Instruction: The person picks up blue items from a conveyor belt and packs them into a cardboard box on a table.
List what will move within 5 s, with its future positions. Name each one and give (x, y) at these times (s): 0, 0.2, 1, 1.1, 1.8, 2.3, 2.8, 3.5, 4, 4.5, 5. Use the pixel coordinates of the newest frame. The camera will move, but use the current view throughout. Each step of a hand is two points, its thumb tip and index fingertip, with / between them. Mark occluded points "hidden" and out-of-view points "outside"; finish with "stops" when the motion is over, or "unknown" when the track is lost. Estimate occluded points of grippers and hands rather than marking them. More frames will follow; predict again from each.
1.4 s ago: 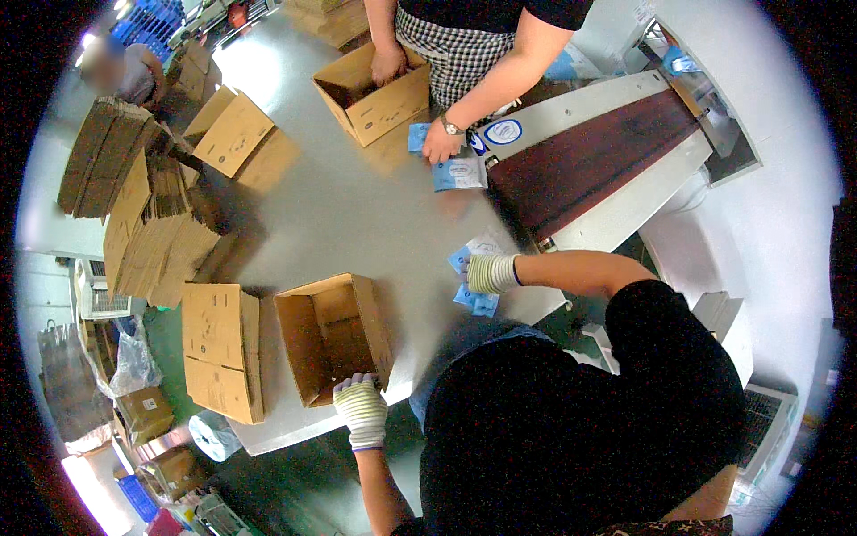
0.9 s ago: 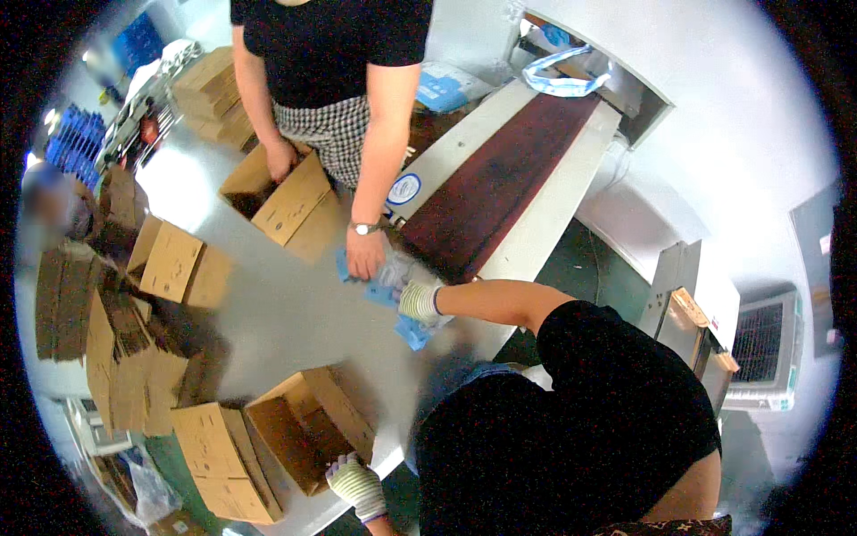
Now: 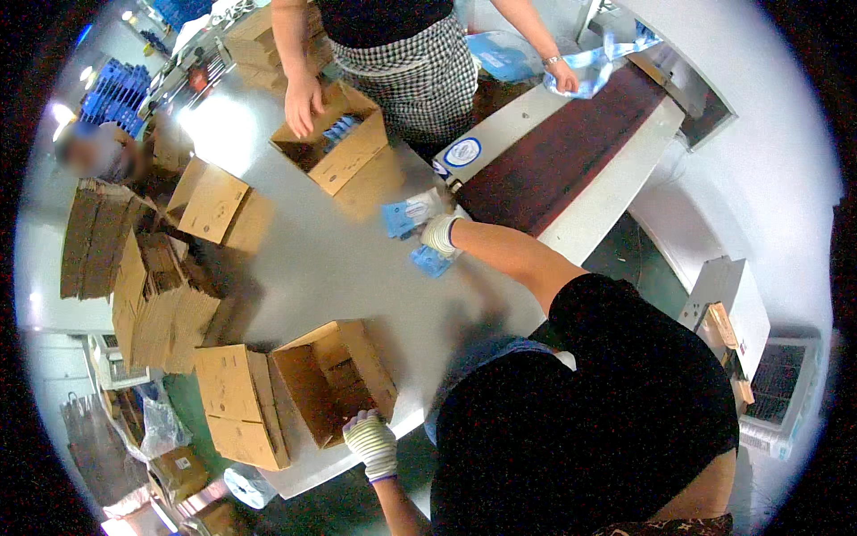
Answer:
open cardboard box: (333, 382) (332, 387) (328, 385) (328, 387) (319, 386) (329, 399) (346, 419) (309, 421) (311, 420) (324, 402) (294, 432)
bunch of blue and white packets: (435, 255) (437, 257) (428, 235) (430, 248) (444, 326) (342, 403) (381, 408) (354, 427) (362, 420) (380, 412) (351, 435)
left hand: (378, 422)/(377, 417) (378, 424)/(378, 419) (383, 426)/(378, 416) (383, 425)/(377, 415) (377, 407)/(376, 398) (404, 405)/(400, 400) (423, 417)/(419, 411) (379, 415)/(373, 410) (350, 393)/(349, 381) (388, 396)/(387, 387) (333, 414)/(336, 411)
right hand: (444, 251)/(435, 242) (440, 256)/(436, 250) (431, 237)/(422, 216) (445, 262)/(434, 244) (440, 346)/(437, 318) (358, 407)/(336, 391) (377, 407)/(369, 394) (332, 423)/(306, 403) (356, 402)/(352, 382) (384, 393)/(386, 376) (332, 440)/(333, 411)

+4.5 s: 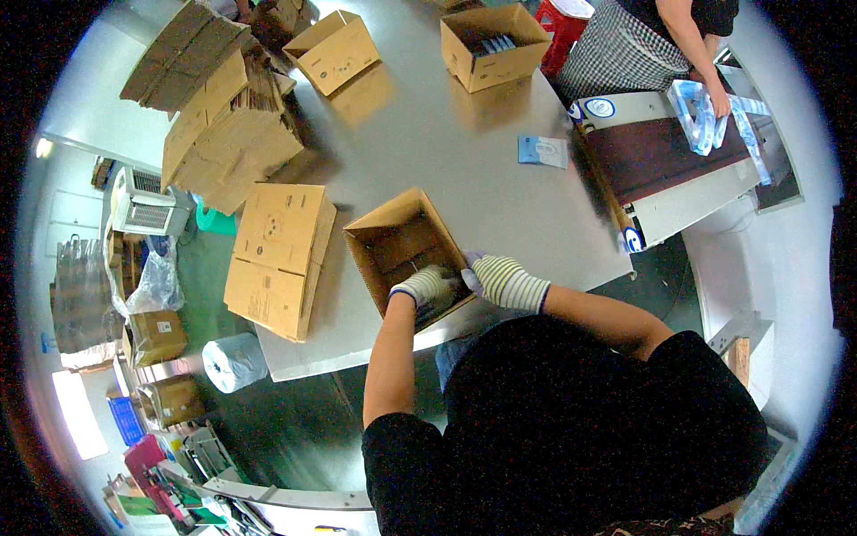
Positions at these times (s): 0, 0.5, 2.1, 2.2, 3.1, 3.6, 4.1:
open cardboard box: (407, 259) (350, 287) (318, 318) stops
bunch of blue and white packets: (437, 306) (390, 324) (329, 350) stops
left hand: (459, 286)/(456, 280) (387, 292)/(387, 293) (482, 347)/(472, 336) (482, 358)/(470, 347) (443, 460)/(431, 453) (427, 526)/(421, 504) outside
right hand: (467, 274)/(470, 262) (392, 306)/(400, 280) (511, 335)/(501, 325) (508, 341)/(499, 330) (475, 403)/(468, 389) (454, 411)/(449, 397) (451, 415)/(446, 401)

